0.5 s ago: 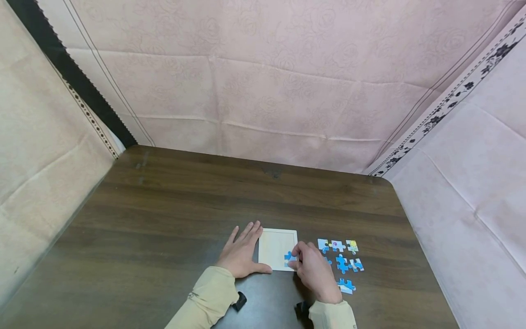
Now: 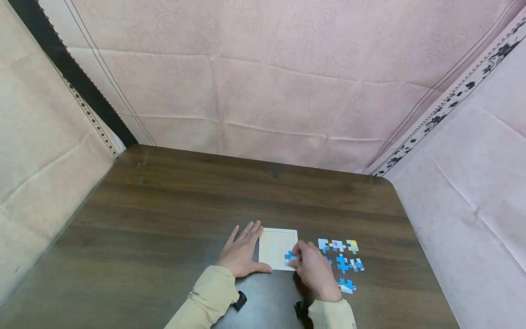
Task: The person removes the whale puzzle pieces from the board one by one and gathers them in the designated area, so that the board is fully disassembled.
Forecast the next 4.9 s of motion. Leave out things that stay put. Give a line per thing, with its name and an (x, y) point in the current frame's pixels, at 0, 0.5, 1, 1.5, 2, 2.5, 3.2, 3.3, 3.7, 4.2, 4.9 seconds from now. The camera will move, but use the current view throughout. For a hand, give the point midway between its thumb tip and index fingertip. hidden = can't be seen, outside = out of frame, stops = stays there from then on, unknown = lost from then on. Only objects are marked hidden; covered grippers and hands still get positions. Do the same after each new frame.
blue and white corner puzzle piece: (290, 258) (290, 258) (290, 258) (291, 259) (305, 258) (354, 273) (365, 288) stops
right hand: (290, 260) (290, 259) (290, 260) (291, 261) (307, 260) (356, 272) (366, 285) stops

